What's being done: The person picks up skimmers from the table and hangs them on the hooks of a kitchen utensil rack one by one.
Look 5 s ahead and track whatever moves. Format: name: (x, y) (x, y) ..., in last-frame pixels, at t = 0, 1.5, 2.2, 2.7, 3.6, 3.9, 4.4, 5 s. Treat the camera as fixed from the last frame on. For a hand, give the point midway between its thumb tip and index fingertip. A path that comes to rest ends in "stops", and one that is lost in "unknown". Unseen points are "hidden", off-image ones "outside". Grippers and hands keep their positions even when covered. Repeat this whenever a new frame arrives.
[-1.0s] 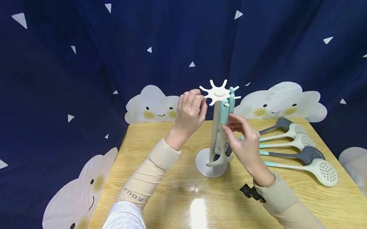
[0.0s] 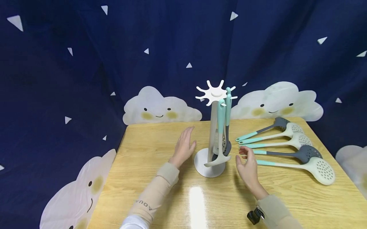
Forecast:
left hand: (196, 133) (206, 156) (203, 158) (204, 161) (204, 163) (204, 163) (202, 157) (203, 155)
right hand: (240, 152) (214, 169) (214, 167) (218, 166) (220, 165) (221, 163) (221, 166) (214, 167)

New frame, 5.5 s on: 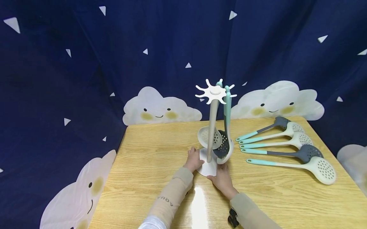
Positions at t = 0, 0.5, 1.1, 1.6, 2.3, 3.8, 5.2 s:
left hand: (203, 156) (202, 157) (202, 160) (203, 161) (203, 164) (203, 155) (204, 156)

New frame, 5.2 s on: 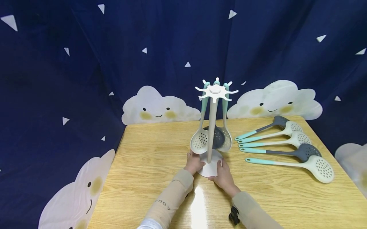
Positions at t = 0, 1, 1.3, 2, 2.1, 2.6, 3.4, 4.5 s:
left hand: (203, 156) (202, 157) (202, 157) (203, 160) (203, 160) (198, 161) (179, 127) (200, 93)
right hand: (216, 169) (217, 168) (217, 167) (218, 166) (218, 166) (218, 167) (244, 151) (264, 159)

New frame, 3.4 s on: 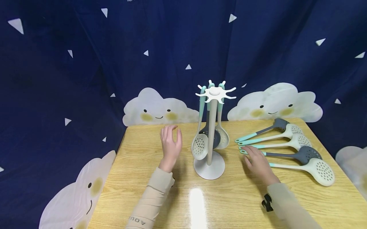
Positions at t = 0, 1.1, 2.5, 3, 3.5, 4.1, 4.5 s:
white skimmer with teal handle: (295, 167) (295, 167) (295, 166) (296, 151) (288, 133) (278, 118) (269, 114)
left hand: (180, 128) (200, 94) stops
right hand: (244, 153) (264, 161) (265, 161) (274, 148) (270, 126) (262, 106) (255, 100)

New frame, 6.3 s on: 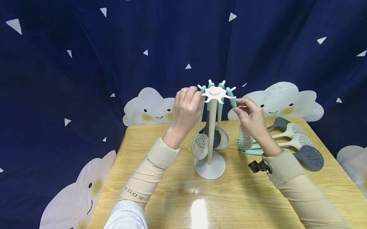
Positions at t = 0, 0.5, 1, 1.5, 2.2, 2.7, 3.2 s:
white skimmer with teal handle: (239, 117) (233, 120) (230, 121) stops
right hand: (235, 105) (231, 107) (229, 108) (229, 108) (239, 107) (243, 126) (251, 140)

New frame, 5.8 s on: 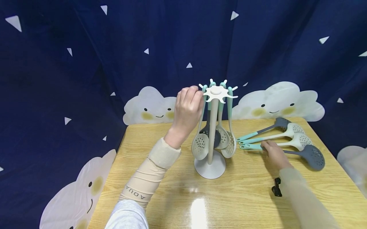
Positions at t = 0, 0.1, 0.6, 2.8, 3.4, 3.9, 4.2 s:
dark gray skimmer with teal handle: (286, 151) (286, 150) (284, 139) (248, 130) (239, 130) (234, 130) (232, 130)
right hand: (264, 149) (266, 147) (267, 132) (242, 114) (235, 115) (233, 116) (231, 115)

